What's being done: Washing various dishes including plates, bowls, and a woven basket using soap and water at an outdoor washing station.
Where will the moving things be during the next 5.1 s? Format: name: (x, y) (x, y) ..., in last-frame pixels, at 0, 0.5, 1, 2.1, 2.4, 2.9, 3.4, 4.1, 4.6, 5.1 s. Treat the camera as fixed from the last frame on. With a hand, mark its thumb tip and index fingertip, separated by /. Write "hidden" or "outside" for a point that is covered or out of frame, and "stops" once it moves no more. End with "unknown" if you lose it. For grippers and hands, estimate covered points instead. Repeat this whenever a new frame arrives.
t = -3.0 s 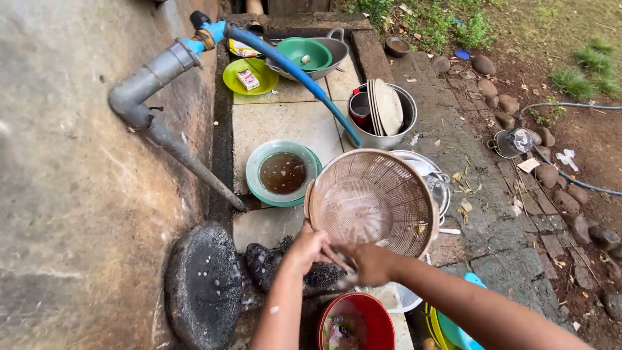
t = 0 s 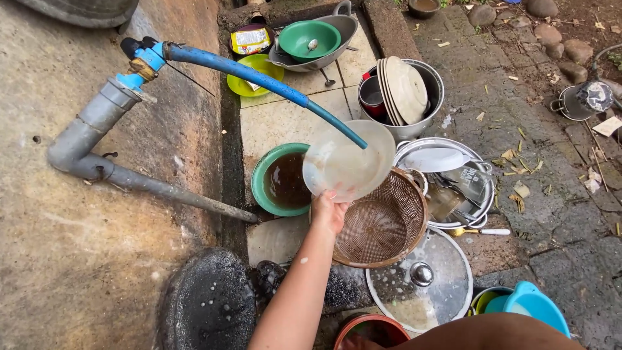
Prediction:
translucent white plastic bowl: (348, 160) (359, 163) (386, 204) (349, 217) (351, 214) (398, 241) (395, 245) (328, 209) (329, 205) (303, 210)
soapy sponge: hidden hidden hidden (351, 204) (358, 198) (345, 222) (343, 240) (337, 230) (324, 236) (349, 214)
left hand: (333, 189)/(331, 181) (347, 196)/(350, 192) (348, 232)/(351, 219) (331, 260)/(329, 234) (333, 260)/(335, 236) (357, 271)/(349, 237) (358, 271)/(356, 243) (281, 236)/(297, 223) (279, 233)/(302, 221) (261, 236)/(280, 226)

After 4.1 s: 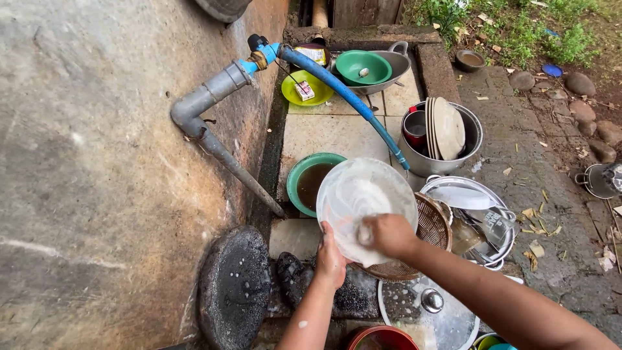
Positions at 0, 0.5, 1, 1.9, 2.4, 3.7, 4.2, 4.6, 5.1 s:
translucent white plastic bowl: (366, 209) (368, 206) (348, 203) (366, 213) (389, 224) (401, 226) (402, 234) (397, 229) (373, 226)
soapy sponge: (366, 233) (355, 234) (384, 218) (388, 212) (403, 200) (401, 205) (362, 221) (362, 251) (429, 203)
left hand: (321, 223)/(332, 218) (318, 221)/(337, 217) (308, 217)/(319, 215) (325, 227)/(326, 225) (342, 228)/(339, 228) (347, 225)/(355, 225) (350, 233)/(365, 238) (350, 216)/(365, 228) (316, 212)/(326, 213)
right hand: (358, 239)/(357, 228) (359, 243)/(354, 223) (369, 235)/(366, 228) (370, 225)/(368, 193) (391, 206)/(395, 205) (387, 224)/(391, 204) (365, 247)/(357, 211) (355, 286)/(353, 241) (417, 211)/(428, 200)

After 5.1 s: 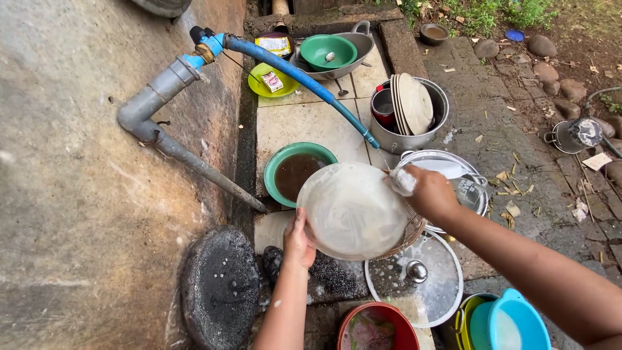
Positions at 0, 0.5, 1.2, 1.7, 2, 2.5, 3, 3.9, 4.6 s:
translucent white plastic bowl: (352, 211) (306, 191) (319, 193) (340, 203) (374, 218) (383, 214) (382, 222) (362, 197) (360, 213)
soapy sponge: (401, 181) (389, 271) outside (382, 319) (375, 173) (353, 235) (388, 179) (346, 237) (371, 197)
left hand: (295, 205)/(305, 205) (281, 205)/(284, 197) (291, 200)/(297, 195) (301, 203)/(311, 195) (323, 207)/(334, 204) (333, 210)/(354, 212) (333, 206)/(337, 208) (308, 201)/(329, 201) (334, 210)/(346, 222)
right hand: (391, 190)/(401, 179) outside/(345, 342) (378, 345)/(365, 331) (406, 317)/(385, 304) (380, 208)/(378, 175) (357, 224)/(350, 213) (377, 187)/(372, 179) (345, 229)/(336, 206) (363, 195)/(362, 180)

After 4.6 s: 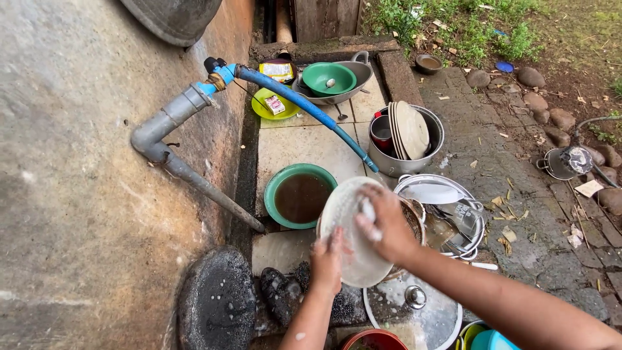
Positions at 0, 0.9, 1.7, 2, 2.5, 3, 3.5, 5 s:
translucent white plastic bowl: (357, 231) (377, 235) (372, 224) (371, 212) (373, 235) (397, 241) (390, 235) (382, 217)
soapy sponge: (367, 216) (397, 186) (366, 239) (371, 263) (395, 201) (373, 225) (425, 199) (370, 248)
left hand: (331, 228)/(343, 240) (361, 242)/(366, 249) (330, 230)/(341, 258) (320, 224)/(339, 228) (343, 234)/(339, 260) (360, 245)/(367, 250) (346, 238)/(361, 248) (341, 240)/(352, 238)
right hand: (360, 214)/(359, 200) (387, 184)/(376, 178) (361, 235)/(358, 222) (370, 267)/(353, 243) (383, 205)/(373, 189) (368, 231)/(364, 214) (416, 209)/(407, 195) (388, 257)/(360, 221)

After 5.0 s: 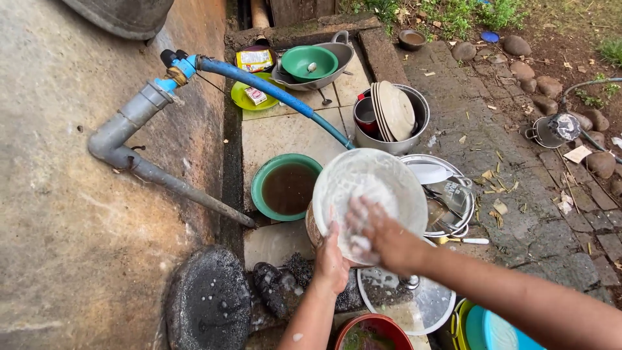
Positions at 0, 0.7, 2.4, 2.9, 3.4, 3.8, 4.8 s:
translucent white plastic bowl: (369, 204) (346, 226) (309, 234) stops
green plastic basin: (286, 187) (286, 187) (310, 174) (368, 178) (346, 217) (311, 230) (370, 244)
soapy sponge: (360, 236) (363, 258) (377, 288) (379, 303) (381, 321) (383, 336) (332, 249)
left hand: (330, 230)/(343, 227) (295, 218)/(320, 219) (309, 190)/(304, 186) (353, 223)/(361, 222) (312, 235)/(317, 235) (277, 238)/(287, 234) (307, 242)/(343, 240)
right hand: (378, 243)/(348, 210) (383, 251)/(344, 249) (382, 302)/(372, 276) outside unknown

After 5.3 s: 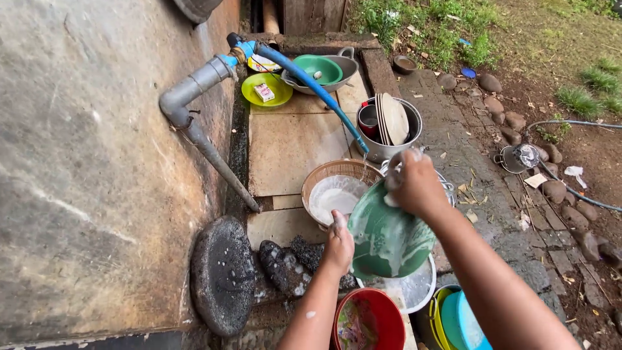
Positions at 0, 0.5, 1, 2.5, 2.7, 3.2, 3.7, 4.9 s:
green plastic basin: (391, 231) (393, 260) (374, 248) (351, 197) (346, 194) (336, 191) (346, 192) (387, 220)
soapy sponge: (395, 180) (360, 209) (375, 202) (341, 234) (392, 205) (351, 217) (400, 206) (342, 212)
left hand: (334, 213)/(354, 219) (354, 218)/(364, 245) (333, 207)/(353, 237) (317, 199)/(332, 200) (314, 205)/(329, 208) (320, 204)/(332, 199) (312, 211)/(328, 205) (339, 228)/(335, 235)
right hand: (384, 195)/(384, 176) (361, 220)/(366, 211) (371, 213)/(377, 191) (344, 234)/(341, 222) (387, 208)/(387, 198) (355, 229)/(366, 199) (393, 209)/(397, 194) (346, 221)/(347, 205)

